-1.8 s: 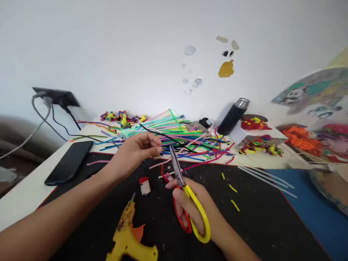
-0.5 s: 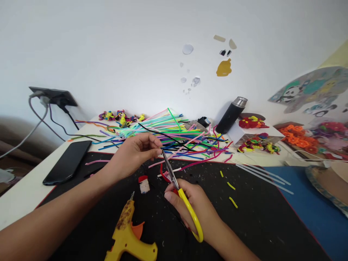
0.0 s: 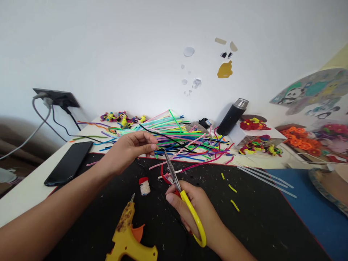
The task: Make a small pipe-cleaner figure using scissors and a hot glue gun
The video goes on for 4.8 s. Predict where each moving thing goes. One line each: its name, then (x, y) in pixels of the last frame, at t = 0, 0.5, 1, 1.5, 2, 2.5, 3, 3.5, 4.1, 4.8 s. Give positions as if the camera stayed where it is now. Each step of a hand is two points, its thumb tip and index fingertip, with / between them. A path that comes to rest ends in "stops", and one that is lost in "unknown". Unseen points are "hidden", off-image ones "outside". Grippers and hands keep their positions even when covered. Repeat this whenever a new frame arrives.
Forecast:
thin white pipe-cleaner snippet: (160, 148) (161, 151) (158, 149) (159, 149) (160, 150) (159, 149) (161, 152) (160, 153) (160, 153) (144, 155)
left hand: (158, 145)/(154, 144) (165, 153)/(158, 153) (161, 147)/(155, 149) (161, 149)/(155, 147) (162, 152)/(157, 149) (160, 150)/(156, 146) (161, 153)/(159, 151) (161, 155)/(159, 154) (160, 154)/(160, 153) (151, 144)/(148, 144)
right hand: (164, 194)/(167, 199) (163, 195)/(167, 200) (160, 199)/(162, 198) (166, 196)/(160, 196) (165, 198)/(161, 195) (181, 202)/(162, 193) (170, 189)/(164, 199) (168, 192)/(165, 202) (167, 192)/(167, 204) (169, 189)/(168, 200)

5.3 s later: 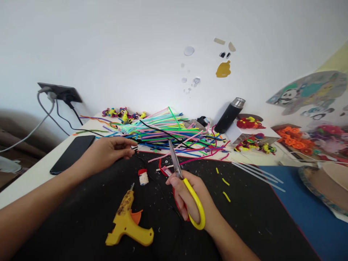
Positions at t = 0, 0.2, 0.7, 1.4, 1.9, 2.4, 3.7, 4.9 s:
scissors with yellow and red handles: (183, 181) (196, 174) (198, 175) (190, 176) (185, 178) (179, 182) (177, 184) (178, 186)
small pink pipe-cleaner figure: (167, 173) (167, 173) (177, 179) (157, 143) (154, 142) (155, 146) (151, 141) (143, 138)
left hand: (137, 151)/(137, 147) (152, 156)/(154, 156) (175, 178)/(173, 179) (164, 147)/(162, 149) (161, 136)/(158, 155) (164, 140)/(156, 159) (155, 130)/(157, 148) (145, 121)/(151, 141)
right hand: (171, 175)/(168, 185) (187, 165)/(179, 175) (190, 165)/(178, 173) (182, 168)/(173, 177) (174, 172)/(170, 181) (167, 176)/(165, 185) (164, 179)/(164, 189) (163, 182)/(164, 189)

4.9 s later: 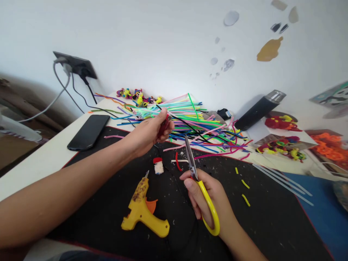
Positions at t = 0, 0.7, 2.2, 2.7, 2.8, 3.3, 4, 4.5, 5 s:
left hand: (168, 105)/(171, 129) (181, 129)/(170, 132) (182, 134)/(171, 137) (185, 137)/(173, 140) (184, 137)/(173, 140) (185, 138)/(174, 139) (178, 133)/(171, 137) (178, 133)/(171, 136) (182, 137)/(173, 138)
right hand: (184, 177)/(180, 182) (178, 179)/(179, 184) (185, 179)/(175, 181) (182, 183)/(173, 183) (182, 183)/(172, 183) (181, 184)/(172, 184) (198, 199)/(175, 181) (196, 190)/(172, 182) (188, 177)/(174, 186)

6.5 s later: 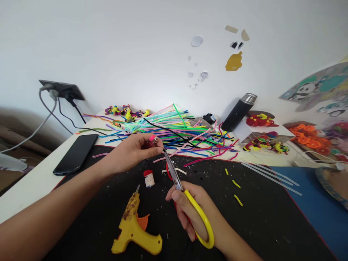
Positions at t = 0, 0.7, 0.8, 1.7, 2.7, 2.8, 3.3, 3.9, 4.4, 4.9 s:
scissors with yellow and red handles: (183, 191) (183, 191) (184, 190) (188, 186) (185, 190) (184, 190) (184, 188) (187, 190) (198, 183) (199, 183)
small pink pipe-cleaner figure: (153, 140) (151, 137) (151, 137) (163, 166) (151, 129) (152, 129) (156, 135) (156, 138) (173, 161) (175, 164)
left hand: (166, 150)/(160, 153) (165, 143)/(159, 147) (165, 145)/(158, 148) (157, 171)/(156, 170) (166, 136)/(156, 142) (166, 136)/(156, 143) (169, 146)/(159, 149) (171, 146)/(161, 152) (189, 174)/(175, 179) (192, 176)/(179, 182)
right hand: (171, 187)/(167, 200) (171, 186)/(167, 199) (172, 184)/(167, 198) (177, 180)/(170, 192) (179, 185)/(165, 192) (179, 186)/(165, 193) (176, 183)/(166, 190) (183, 192)/(166, 187) (187, 174)/(182, 180) (185, 177)/(182, 183)

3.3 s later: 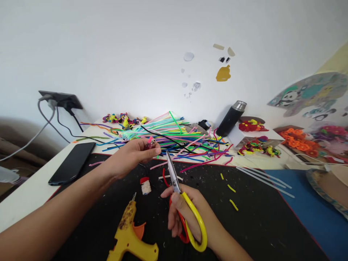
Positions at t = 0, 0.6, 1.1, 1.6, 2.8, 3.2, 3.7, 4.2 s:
scissors with yellow and red handles: (180, 194) (182, 196) (193, 188) (194, 188) (193, 189) (190, 190) (188, 191) (184, 196)
small pink pipe-cleaner figure: (152, 143) (152, 146) (168, 167) (171, 170) (169, 171) (169, 171) (165, 161) (152, 146)
thin white pipe-cleaner snippet: hidden hidden (178, 176) (180, 178) (179, 181) (179, 184) (176, 176) (167, 152)
left hand: (164, 152)/(155, 155) (166, 153)/(157, 158) (183, 179)/(171, 185) (186, 181)/(175, 188) (181, 185)/(179, 188) (183, 188)/(176, 190) (178, 172)/(171, 174) (167, 149)/(162, 152)
right hand: (171, 189)/(162, 197) (177, 197)/(162, 193) (181, 179)/(177, 186) (179, 183)/(178, 189) (178, 183)/(178, 188) (175, 185)/(174, 189) (176, 185)/(171, 192) (173, 189)/(165, 204)

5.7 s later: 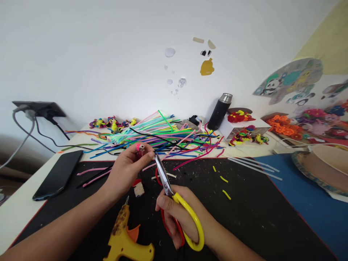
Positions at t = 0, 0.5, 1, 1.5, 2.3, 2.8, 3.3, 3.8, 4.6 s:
scissors with yellow and red handles: (172, 196) (172, 196) (172, 197) (173, 196) (184, 186) (182, 188) (179, 190) stops
small pink pipe-cleaner figure: (141, 150) (140, 150) (139, 151) (139, 150) (154, 155) (149, 159) (151, 161) (151, 161) (154, 164)
left hand: (156, 151)/(152, 154) (156, 152)/(152, 154) (154, 153)/(150, 154) (153, 152)/(150, 154) (162, 156)/(157, 169) (154, 147)/(150, 173) (155, 149)/(149, 174) (156, 150)/(150, 174) (158, 151)/(153, 176)
right hand: (157, 193)/(156, 209) (156, 195)/(157, 209) (155, 198)/(158, 210) (156, 197)/(160, 207) (170, 182)/(176, 188) (170, 184)/(174, 188) (165, 189)/(172, 194) (159, 192)/(167, 199) (165, 189)/(171, 194)

